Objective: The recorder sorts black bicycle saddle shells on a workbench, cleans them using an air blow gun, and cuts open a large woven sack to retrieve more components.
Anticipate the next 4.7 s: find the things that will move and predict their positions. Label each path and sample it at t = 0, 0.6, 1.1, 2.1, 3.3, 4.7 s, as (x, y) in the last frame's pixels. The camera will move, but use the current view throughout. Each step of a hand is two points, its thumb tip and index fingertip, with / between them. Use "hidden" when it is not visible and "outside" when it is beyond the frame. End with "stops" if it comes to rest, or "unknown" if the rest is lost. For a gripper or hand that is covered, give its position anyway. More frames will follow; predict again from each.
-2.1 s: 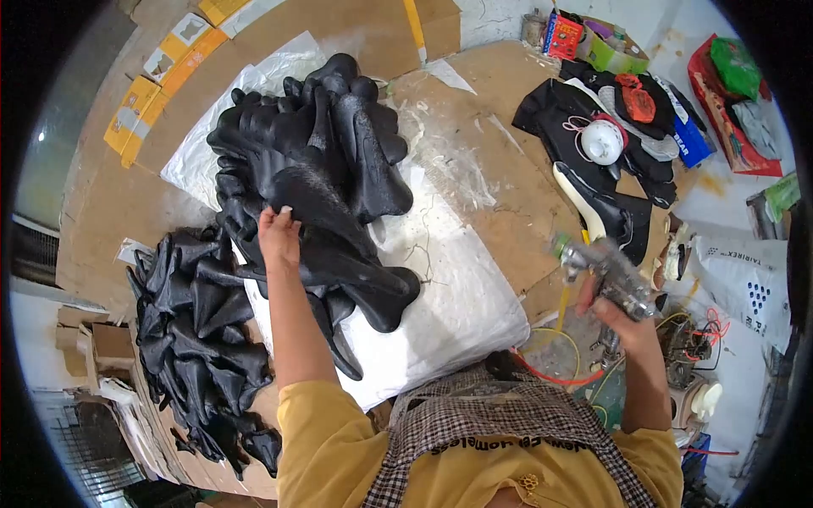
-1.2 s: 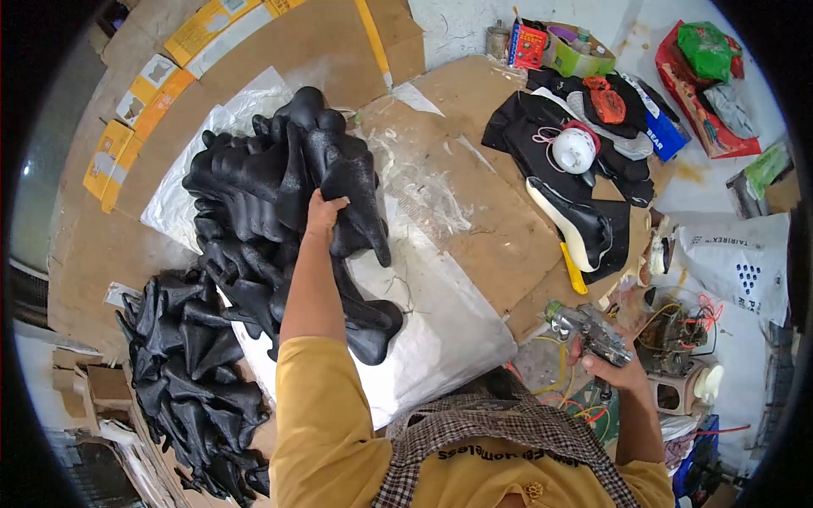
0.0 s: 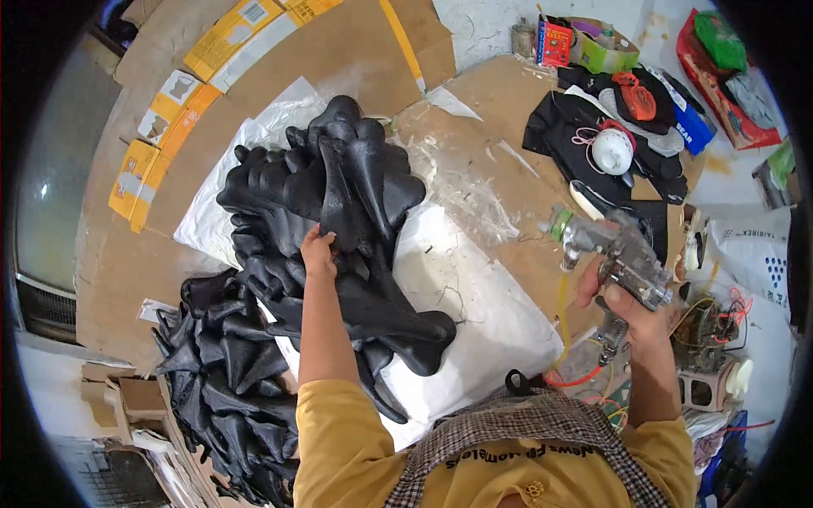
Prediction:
metal air spray gun: (616, 254) (611, 329) (597, 275) (565, 265) (608, 430) (628, 318)
black saddle shell: (340, 203) (135, 285) hidden hidden hidden hidden
black saddle shell: hidden (334, 213) (363, 216) hidden hidden hidden
black saddle shell: hidden hidden hidden (437, 209) (437, 209) (419, 212)
left hand: (332, 232)/(323, 222) (296, 236)/(294, 227) (396, 238)/(395, 236) (370, 247)/(363, 241) (345, 314)/(338, 313) (388, 217)/(375, 212)
right hand: (606, 302)/(595, 242) (603, 360)/(606, 304) (597, 305)/(588, 259) (568, 297)/(554, 249) (602, 457)/(602, 404) (623, 346)/(617, 307)

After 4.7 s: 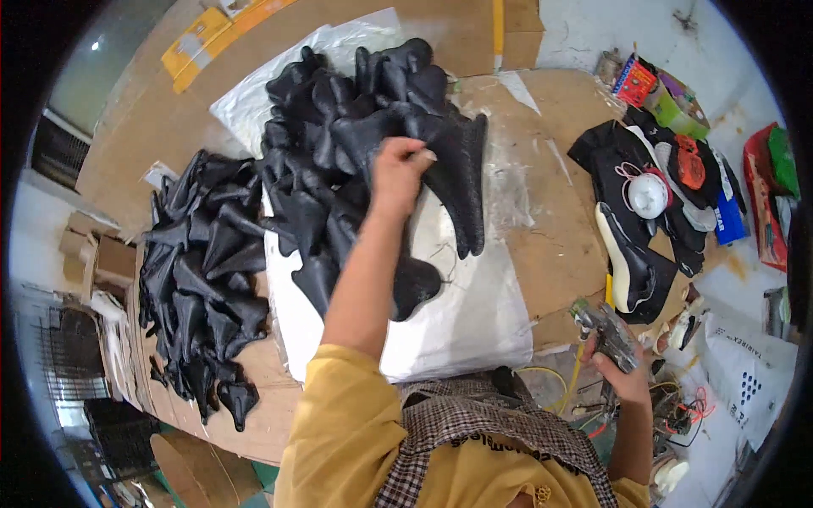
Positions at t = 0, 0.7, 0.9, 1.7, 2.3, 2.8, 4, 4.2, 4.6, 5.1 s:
metal air spray gun: (607, 335) (460, 459) (423, 464) (507, 442) (535, 382) (451, 391) (375, 441) (396, 449) (511, 401) (544, 395)
black saddle shell: (318, 279) (318, 279) (318, 279) (344, 285) (407, 262) (242, 251) hidden hidden hidden hidden
black saddle shell: hidden hidden hidden hidden hidden hidden (286, 202) (309, 217) (274, 247) hidden
left hand: (418, 154)/(408, 146) (274, 294)/(273, 287) (278, 290)/(276, 279) (303, 287)/(301, 278) (372, 276)/(362, 269) (212, 281)/(213, 269) (257, 192)/(252, 187) (283, 206)/(279, 201) (236, 249)/(231, 243) (296, 251)/(290, 242)
right hand: (594, 359)/(600, 322) (450, 478)/(454, 435) (413, 490)/(416, 447) (487, 465)/(515, 415) (517, 411)/(530, 362) (439, 420)/(453, 368) (359, 463)/(376, 417) (370, 480)/(406, 417) (481, 425)/(511, 373) (520, 426)/(542, 364)

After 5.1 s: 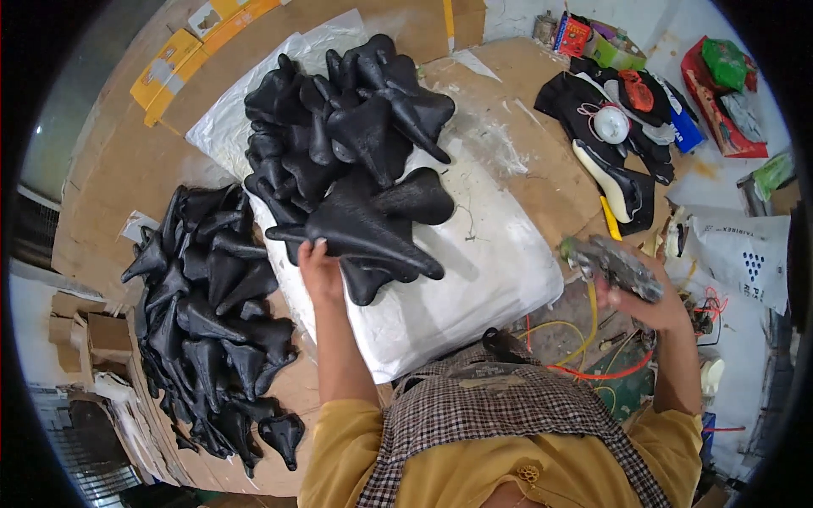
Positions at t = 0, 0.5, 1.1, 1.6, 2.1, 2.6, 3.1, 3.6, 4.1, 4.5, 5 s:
metal air spray gun: (615, 267) (651, 291) (602, 275) (581, 283) (621, 263) (612, 211) (560, 242) (559, 221) (557, 222) (576, 217) (606, 213)
black saddle shell: (360, 229) (423, 198) (276, 188) hidden hidden hidden hidden hidden hidden hidden hidden
black saddle shell: hidden hidden (405, 236) (401, 240) (405, 217) (324, 170) hidden hidden hidden hidden hidden
black saddle shell: (366, 131) (366, 131) (366, 131) (366, 131) (366, 131) (366, 131) (378, 134) (135, 204) hidden hidden hidden
black saddle shell: hidden hidden hidden hidden hidden hidden hidden hidden (387, 90) (371, 90) (411, 172)
left hand: (320, 243)/(311, 237) (393, 205)/(386, 204) (240, 221)/(237, 218) (368, 249)/(367, 242) (387, 257)/(380, 242) (310, 227)/(310, 202) (359, 153)/(357, 141) (180, 210)/(187, 199) (404, 113)/(408, 106) (358, 111)/(360, 101) (389, 185)/(386, 175)
right hand: (609, 298)/(601, 247) (647, 321)/(640, 276) (601, 305)/(594, 257) (578, 318)/(571, 266) (615, 301)/(607, 245) (594, 249)/(590, 219) (549, 267)/(549, 229) (548, 249)/(547, 208) (547, 248)/(548, 212) (576, 244)/(567, 203) (602, 241)/(594, 199)

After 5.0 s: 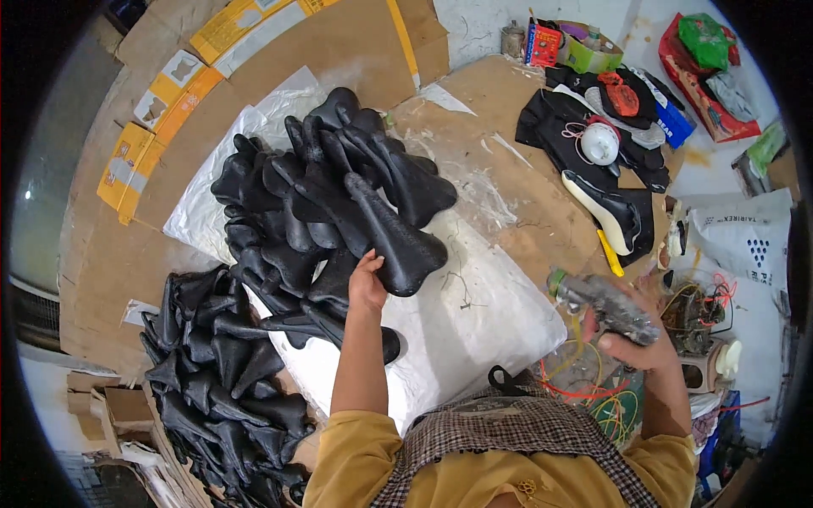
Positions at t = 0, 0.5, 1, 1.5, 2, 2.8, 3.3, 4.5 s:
metal air spray gun: (607, 305) (609, 261) (606, 264) (582, 201) (584, 263) (534, 272) (546, 270) (528, 270)
black saddle shell: (400, 241) (378, 211) hidden hidden hidden hidden hidden hidden
black saddle shell: (417, 187) (417, 187) (419, 176) (341, 209) hidden hidden hidden hidden
black saddle shell: hidden hidden hidden hidden hidden (362, 219) (357, 220) (125, 243)
left hand: (379, 260)/(375, 247) (368, 230)/(366, 215) (410, 193)/(401, 189) (326, 240)/(321, 223) (398, 174)/(393, 169) (301, 238)/(296, 231) (365, 236)/(354, 233) (140, 286)/(142, 281)
right hand: (601, 342)/(594, 285) (602, 293)/(598, 248) (599, 296)/(595, 250) (574, 234)/(567, 191) (571, 288)/(571, 256) (530, 299)/(525, 260) (541, 303)/(531, 256) (524, 298)/(518, 260)

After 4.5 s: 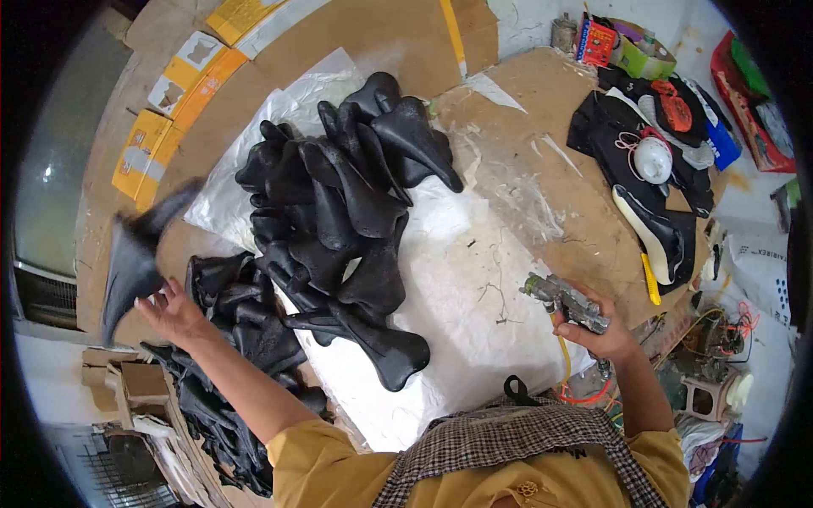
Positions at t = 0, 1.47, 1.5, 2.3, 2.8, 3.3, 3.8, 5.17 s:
metal air spray gun: (568, 302) (582, 366) (589, 372) (595, 421) (609, 375) (596, 396) (582, 452) (537, 453)
black saddle shell: (366, 203) (332, 274) (338, 273) (256, 353) hidden hidden hidden hidden
black saddle shell: hidden hidden hidden (320, 225) (320, 225) (363, 224) hidden hidden
black saddle shell: (390, 351) (390, 351) (390, 351) (390, 351) (390, 351) (390, 351) (388, 351) (243, 380)
left hand: (153, 294)/(156, 287) (318, 294)/(316, 292) (337, 298)/(336, 296) (273, 368)/(270, 355) (371, 235)/(373, 209) (343, 256)/(341, 223) (359, 365)/(356, 346) (254, 405)/(251, 392)
right hand: (561, 333)/(558, 289) (578, 400)/(571, 348) (585, 407)/(579, 356) (587, 457)/(583, 410) (599, 406)/(603, 358) (591, 427)/(589, 377) (580, 479)/(575, 435) (530, 476)/(531, 435)

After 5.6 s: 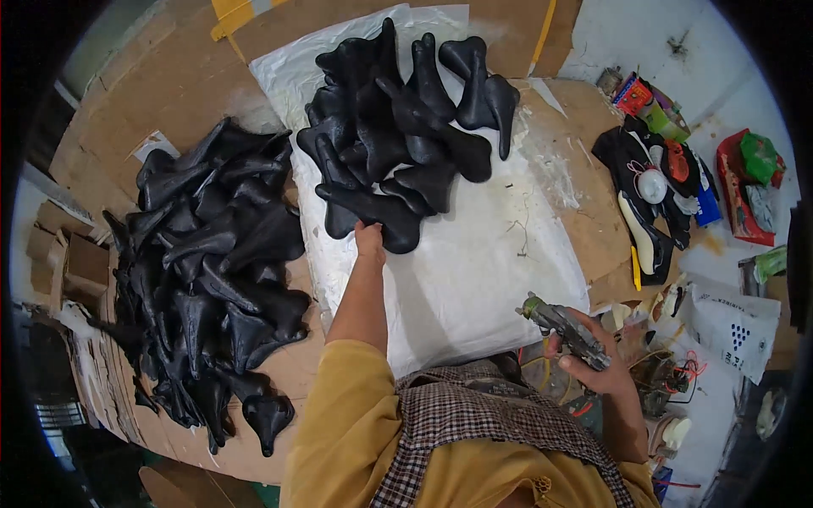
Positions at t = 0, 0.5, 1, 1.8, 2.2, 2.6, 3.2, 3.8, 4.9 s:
metal air spray gun: (567, 331) (544, 305) (500, 259) (446, 279) (427, 280) (420, 271) (404, 183) (407, 242) (419, 254)
black saddle shell: (381, 218) (364, 236) (274, 244) hidden hidden hidden hidden hidden hidden
black saddle shell: hidden (347, 191) (347, 191) (207, 199) hidden hidden hidden hidden hidden
black saddle shell: hidden hidden (311, 145) (311, 145) (311, 145) (315, 161) (219, 181) hidden hidden
black saddle shell: hidden hidden hidden hidden hidden hidden (309, 125) (325, 150) (145, 184)
left hand: (376, 224)/(371, 214) (349, 241)/(353, 227) (274, 255)/(278, 241) (195, 229)/(196, 226) (276, 180)/(277, 174) (334, 157)/(336, 146) (230, 202)/(222, 188) (326, 168)/(334, 163) (141, 204)/(136, 211)
right hand: (562, 362)/(562, 312) (535, 348)/(536, 285) (476, 303)/(490, 238) (433, 314)/(440, 259) (418, 314)/(425, 257) (409, 306)/(417, 256) (372, 230)/(404, 171) (393, 275)/(404, 229) (409, 279)/(415, 240)

